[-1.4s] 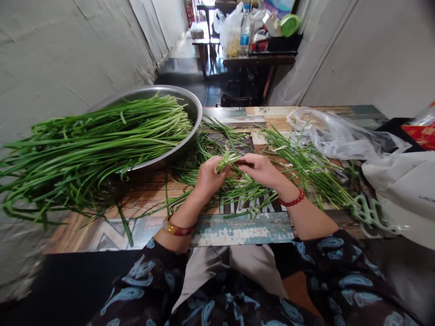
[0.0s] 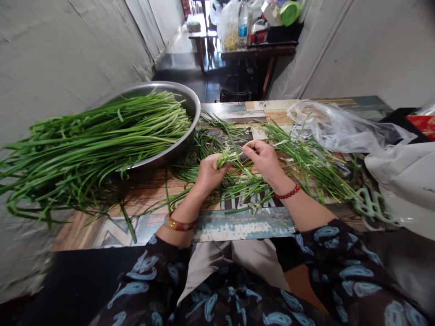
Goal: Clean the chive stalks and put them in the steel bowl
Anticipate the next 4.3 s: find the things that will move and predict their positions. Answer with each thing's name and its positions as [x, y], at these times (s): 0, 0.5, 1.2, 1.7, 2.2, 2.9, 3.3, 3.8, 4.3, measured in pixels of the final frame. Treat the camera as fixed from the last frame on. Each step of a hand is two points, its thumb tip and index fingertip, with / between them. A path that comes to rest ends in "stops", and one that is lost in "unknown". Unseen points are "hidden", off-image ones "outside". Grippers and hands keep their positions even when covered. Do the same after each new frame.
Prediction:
small bunch of chive stalks: [226, 160] [225, 157] [229, 156] [226, 160] [233, 163] [216, 153] [210, 150] [222, 127] [206, 119]
left hand: [229, 163]/[223, 170] [229, 163]/[223, 168] [230, 161]/[220, 168] [231, 162]/[222, 170] [232, 164]/[229, 170] [211, 154]/[213, 154] [216, 151]/[215, 160] [211, 69]/[216, 85] [136, 35]/[156, 60]
right hand: [245, 145]/[246, 149] [241, 150]/[241, 153] [251, 133]/[251, 142] [246, 149]/[246, 148] [241, 148]/[242, 158] [245, 158]/[240, 154] [269, 131]/[264, 127] [280, 127]/[262, 107] [251, 153]/[245, 145]

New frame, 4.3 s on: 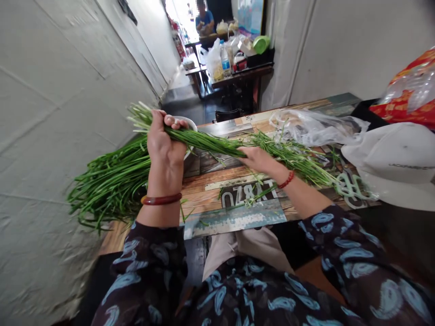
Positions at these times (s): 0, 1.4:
small bunch of chive stalks: [200, 140] [205, 162]
left hand: [155, 105]/[166, 116] [169, 131]/[178, 143]
right hand: [240, 159]/[235, 153] [249, 173]/[242, 172]

